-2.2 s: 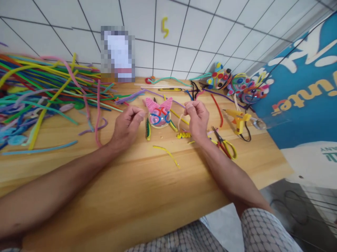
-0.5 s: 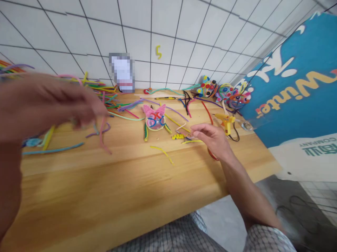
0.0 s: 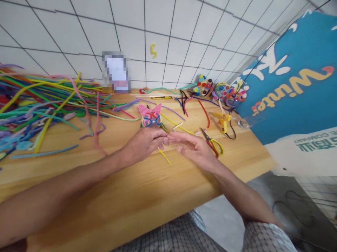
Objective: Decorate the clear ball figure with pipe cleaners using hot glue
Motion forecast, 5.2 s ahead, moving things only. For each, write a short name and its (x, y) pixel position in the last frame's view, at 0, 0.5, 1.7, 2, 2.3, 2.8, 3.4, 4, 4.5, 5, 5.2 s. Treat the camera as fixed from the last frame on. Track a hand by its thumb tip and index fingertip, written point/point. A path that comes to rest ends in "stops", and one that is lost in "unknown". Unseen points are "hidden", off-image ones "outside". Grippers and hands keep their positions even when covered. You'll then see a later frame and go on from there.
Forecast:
short cream pipe cleaner: (178, 126) (178, 126) (178, 126) (178, 126) (178, 126) (178, 126) (178, 126) (178, 126) (178, 127) (186, 119) (180, 126)
left hand: (167, 138)/(167, 144) (164, 137)/(162, 144) (153, 130)/(144, 110) (153, 130)/(144, 111) (153, 130)/(145, 112) (152, 131)/(145, 113) (152, 131)/(146, 115) (141, 115)/(135, 124) (170, 157)/(168, 159) (172, 155)/(168, 159) (168, 147)/(167, 144)
right hand: (175, 148)/(168, 133) (167, 144)/(162, 135) (155, 137)/(156, 143) (167, 133)/(164, 134) (155, 122)/(155, 118) (163, 145)/(163, 150) (189, 121)/(188, 122) (192, 123)/(186, 123) (185, 124)/(180, 123) (191, 120)/(189, 121) (185, 127)/(184, 128)

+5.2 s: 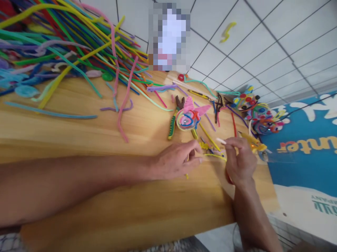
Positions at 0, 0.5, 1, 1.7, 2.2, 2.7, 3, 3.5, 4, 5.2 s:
short cream pipe cleaner: (222, 141) (201, 145) (201, 147) (202, 146) (214, 145) (199, 153) (198, 154) (203, 144) (198, 152) (189, 159)
left hand: (199, 159)/(199, 156) (196, 146)/(191, 157) (195, 146)/(191, 156) (189, 150)/(187, 157) (195, 164)/(198, 152) (196, 154)/(185, 161) (194, 154)/(185, 162) (191, 158)/(184, 161) (190, 153)/(189, 159) (183, 130)/(187, 110)
right hand: (225, 143)/(221, 143) (204, 148)/(201, 148) (200, 148)/(198, 147) (206, 146)/(203, 148) (221, 146)/(217, 146) (203, 153)/(200, 153) (202, 154)/(200, 153) (212, 145)/(210, 148) (220, 144)/(218, 142) (188, 152)/(195, 127)

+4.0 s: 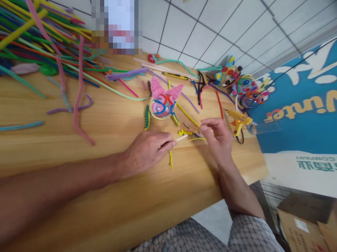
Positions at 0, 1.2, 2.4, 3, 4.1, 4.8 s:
short cream pipe cleaner: (181, 139) (175, 146) stops
long yellow pipe cleaner: (199, 139) (199, 139) (199, 139) (198, 141) (180, 144) (177, 141)
left hand: (171, 142)/(171, 148) (163, 118)/(160, 96) (164, 120)/(156, 94) (161, 119)/(159, 96) (171, 143)/(173, 149) (171, 141)/(171, 148)
right hand: (201, 126)/(199, 124) (170, 141)/(172, 114) (213, 127)/(211, 128) (205, 136)/(203, 137) (181, 147)/(178, 146) (181, 141)/(178, 142)

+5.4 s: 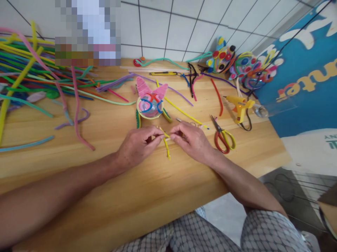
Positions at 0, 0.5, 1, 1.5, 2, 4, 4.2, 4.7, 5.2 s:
clear ball figure with pink ears: (151, 104) (151, 104) (151, 104) (151, 104) (151, 104) (152, 103) (151, 103) (145, 109) (150, 111)
long yellow pipe cleaner: (166, 136) (171, 132) (169, 137) (167, 136) (166, 136) (182, 117) (183, 120) (173, 116) (174, 111)
left hand: (161, 135)/(163, 138) (158, 136)/(164, 132) (161, 137)/(162, 138) (158, 134)/(157, 141) (158, 134)/(156, 139) (154, 117)/(146, 72) (157, 116)/(139, 71) (135, 97)/(142, 102) (155, 116)/(155, 103)
right hand: (170, 135)/(172, 137) (179, 133)/(179, 137) (177, 136)/(178, 141) (172, 142)/(172, 146) (172, 143)/(175, 148) (184, 122)/(184, 126) (179, 123)/(180, 126) (164, 115)/(171, 117) (167, 109)/(173, 113)

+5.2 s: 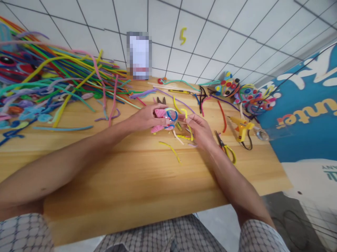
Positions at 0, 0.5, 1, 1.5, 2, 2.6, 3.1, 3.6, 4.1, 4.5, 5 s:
clear ball figure with pink ears: (167, 118) (168, 121) (169, 122) (169, 124) (169, 124) (170, 125) (171, 125) (168, 125) stops
long yellow pipe cleaner: (187, 120) (181, 118) (177, 119) (177, 120) (176, 121) (177, 121) (177, 121) (180, 121) (186, 139) (218, 148) (214, 138)
left hand: (171, 123)/(171, 113) (171, 125)/(171, 113) (169, 117)/(170, 114) (170, 118)/(171, 116) (169, 120)/(170, 116) (170, 121)/(171, 117) (171, 122)/(171, 118) (168, 113)/(166, 104) (184, 145)/(180, 150) (198, 150)/(193, 154) (197, 149)/(192, 153)
right hand: (182, 118)/(185, 123) (181, 121)/(181, 123) (177, 123)/(178, 123) (179, 124)/(177, 123) (178, 127)/(173, 124) (180, 126)/(175, 124) (180, 126)/(179, 128) (184, 125)/(183, 127) (188, 141)/(187, 148) (224, 151)/(226, 146) unknown

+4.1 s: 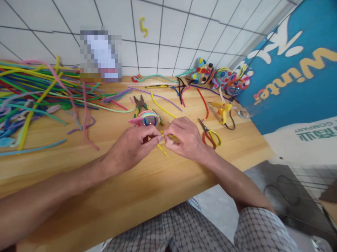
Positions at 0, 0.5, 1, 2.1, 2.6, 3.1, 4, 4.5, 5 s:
long yellow pipe cleaner: (162, 132) (197, 135) (193, 125) (193, 127) stops
red and yellow handled scissors: (209, 135) (208, 136) hidden (195, 154) (198, 153) (214, 132) stops
left hand: (162, 138)/(160, 145) (179, 140)/(176, 145) (179, 140)/(176, 144) (181, 140)/(181, 147) (182, 141)/(180, 147) (184, 140)/(177, 141) (178, 133)/(177, 140) (182, 134)/(174, 145) (186, 147)/(178, 151)
right hand: (167, 134)/(167, 141) (210, 136)/(211, 131) unknown

